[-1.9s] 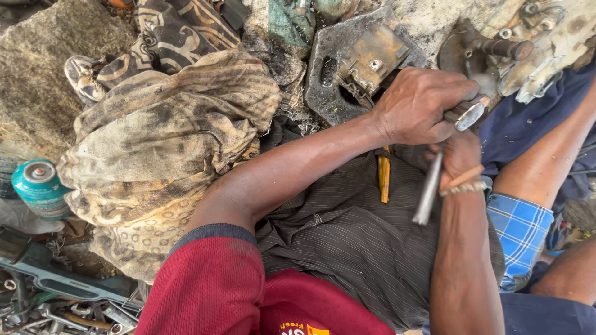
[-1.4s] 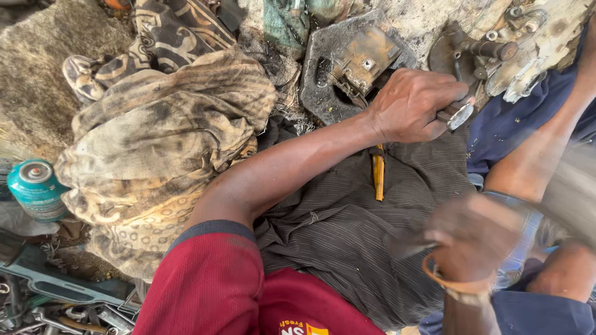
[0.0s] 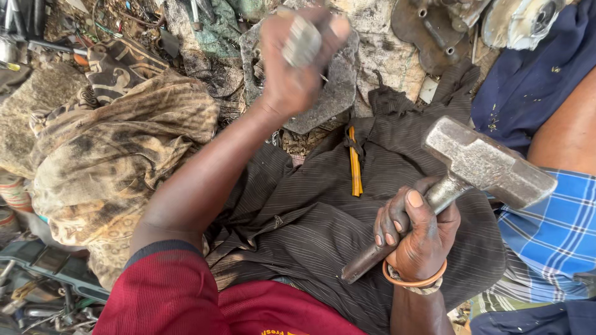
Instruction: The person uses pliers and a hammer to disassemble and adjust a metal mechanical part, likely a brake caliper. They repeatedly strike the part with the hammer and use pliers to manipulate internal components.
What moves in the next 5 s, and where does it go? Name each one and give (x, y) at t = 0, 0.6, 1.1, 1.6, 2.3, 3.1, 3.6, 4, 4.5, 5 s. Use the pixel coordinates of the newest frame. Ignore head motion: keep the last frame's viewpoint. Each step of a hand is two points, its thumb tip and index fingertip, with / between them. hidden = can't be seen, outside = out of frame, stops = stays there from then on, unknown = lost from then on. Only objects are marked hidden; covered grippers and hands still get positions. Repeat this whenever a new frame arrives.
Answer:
steel sledge hammer: (456, 184) (463, 191) (493, 272) (460, 237) (488, 211) (454, 194) (385, 170) (471, 215) (435, 190) (451, 274)
steel chisel: (300, 48) (312, 40) (365, 53) (381, 47) (380, 107) (372, 92) (353, 72) (368, 117) (369, 95) (378, 83)
left hand: (343, 31)/(328, 58) (352, 39)/(350, 47) (362, 60)/(372, 48) (363, 69)/(360, 54) (401, 130)/(386, 122) (365, 87)/(355, 91) (371, 110)/(349, 80) (397, 139)/(375, 128) (365, 88)/(352, 84) (365, 83)/(353, 79)
right hand: (416, 195)/(413, 197) (427, 197)/(426, 202) (414, 195)/(417, 191) (431, 212)/(437, 190) (439, 177)/(449, 184) (406, 191)/(420, 198) (364, 204)/(381, 202) (434, 197)/(449, 194) (398, 187)/(410, 193) (389, 200)/(406, 206)

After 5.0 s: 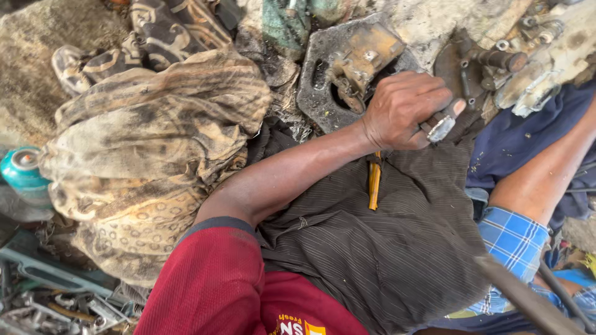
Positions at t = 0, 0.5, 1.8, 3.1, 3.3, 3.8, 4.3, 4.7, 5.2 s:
steel sledge hammer: (531, 302) (549, 257) (477, 268) (387, 165) (379, 153) stops
steel chisel: (421, 114) (414, 123) (394, 156) (265, 58) stops
rusty metal housing: (365, 61) (365, 61) (365, 61) (374, 67) (410, 70) (408, 64) (415, 55) (424, 57) (426, 57)
small metal pin: hidden hidden hidden hidden hidden hidden (424, 94) (436, 94) (441, 91)
left hand: (453, 116)/(437, 108) (449, 153)/(450, 137) (430, 178)/(439, 161) (385, 86)/(382, 25) (410, 90)/(410, 17) (410, 82)/(408, 16) (412, 83)/(406, 20) (413, 89)/(413, 23) (412, 87)/(412, 21)
right hand: (454, 226)/(472, 234) (501, 227)/(524, 237) (432, 234)/(447, 255) (409, 157)/(424, 142) (429, 133)/(450, 116) (421, 112)/(432, 111) (407, 115)/(412, 111) (421, 113)/(419, 115) (423, 110)/(430, 111)

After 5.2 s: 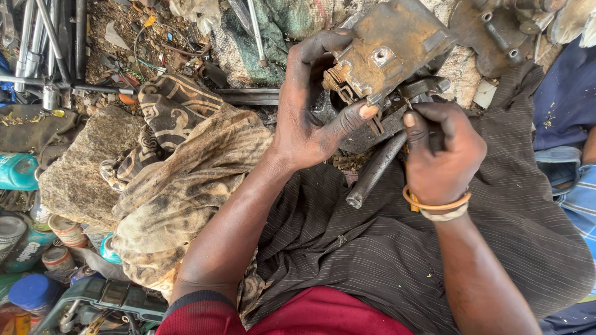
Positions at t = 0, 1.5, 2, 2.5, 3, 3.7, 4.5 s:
steel sledge hammer: (393, 149) (393, 149) (393, 149) (393, 149) (393, 149) (442, 149) (513, 160)
rusty metal housing: (389, 58) (402, 88) (385, 93) (378, 90) (384, 86) (369, 82) (360, 78)
small metal pin: (409, 105) (480, 84) (428, 85) (396, 85) (391, 99) (383, 118) (383, 118)
left hand: (370, 114)/(338, 50) (372, 136)/(374, 45) (358, 131)/(354, 50) (384, 87)/(374, 54) (368, 69)/(372, 42) (355, 67)/(369, 37) (355, 70)/(364, 45)
right hand: (411, 113)/(420, 112) (444, 91)/(444, 97) (427, 84)/(432, 87) (415, 86)/(423, 89) (418, 131)/(428, 133) (422, 132)/(421, 131) (487, 138)/(513, 113)

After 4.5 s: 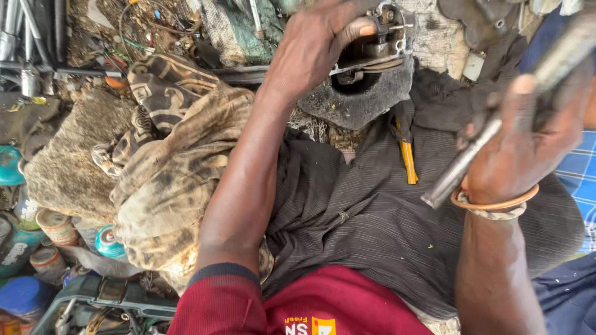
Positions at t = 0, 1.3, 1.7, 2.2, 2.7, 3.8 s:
steel sledge hammer: (521, 102) (453, 94) (430, 94) (442, 74) (477, 85) (401, 102)
rusty metal housing: (368, 39) (368, 60) (367, 63) (360, 59) (364, 72) (362, 58)
left hand: (362, 33)/(371, 7) (371, 50)/(374, 26) (375, 49)/(377, 27) (360, 44)/(362, 29) (358, 47)/(359, 31) (370, 37)/(357, 24)
right hand: (494, 86)/(517, 62) (440, 107)/(460, 86) (428, 109)/(443, 88) (433, 105)/(446, 92) (448, 97)/(457, 83) (403, 71)/(420, 50)

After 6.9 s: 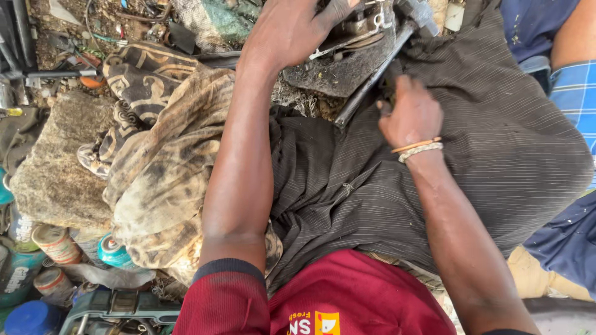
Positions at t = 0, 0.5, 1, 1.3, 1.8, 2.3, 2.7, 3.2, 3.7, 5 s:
steel chisel: (220, 59) (220, 59) (241, 60) (253, 61) (288, 67) (389, 82) (356, 57) (383, 58) (378, 58) (306, 130)
rusty metal housing: hidden (349, 27) (345, 17) (345, 17) (345, 17) (345, 17) (345, 17) (345, 17) (345, 17) outside
yellow-handled pliers: hidden (416, 107) (497, 90) (466, 51) (427, 64) stops
right hand: (382, 109)/(402, 91) (442, 103)/(456, 98) (512, 122)/(512, 103) (486, 46)/(486, 22) (484, 46)/(495, 36) (474, 28)/(478, 23) (414, 26)/(422, 11) (407, 17)/outside (410, 32)/(421, 13) (338, 129)/(344, 127)

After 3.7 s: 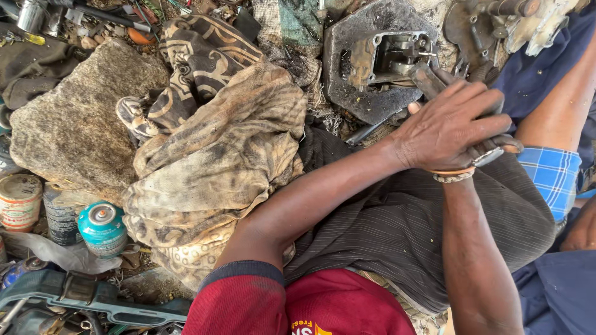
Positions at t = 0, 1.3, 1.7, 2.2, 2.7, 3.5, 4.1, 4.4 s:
steel chisel: (456, 114) (360, 154) (388, 157) stops
rusty metal housing: (396, 59) (410, 62) (392, 66) (398, 62) (399, 66) (398, 66) (384, 66) (395, 63)
yellow-handled pliers: (436, 132) (436, 132) (435, 108) (468, 88) (467, 99) (465, 102) (422, 107) (482, 121)
left hand: (503, 152)/(502, 126) (398, 72)/(412, 18) (355, 94)/(407, 19) (352, 88)/(403, 23) (351, 79)/(406, 22) (350, 80)/(403, 19) (351, 78)/(393, 23) (356, 87)/(390, 26)
right hand: (441, 102)/(452, 91) (353, 162)/(354, 162) (413, 128)/(451, 105) (444, 100)/(459, 91) (437, 97)/(462, 81) (443, 104)/(483, 83) (451, 103)/(463, 94) (472, 101)/(479, 95)

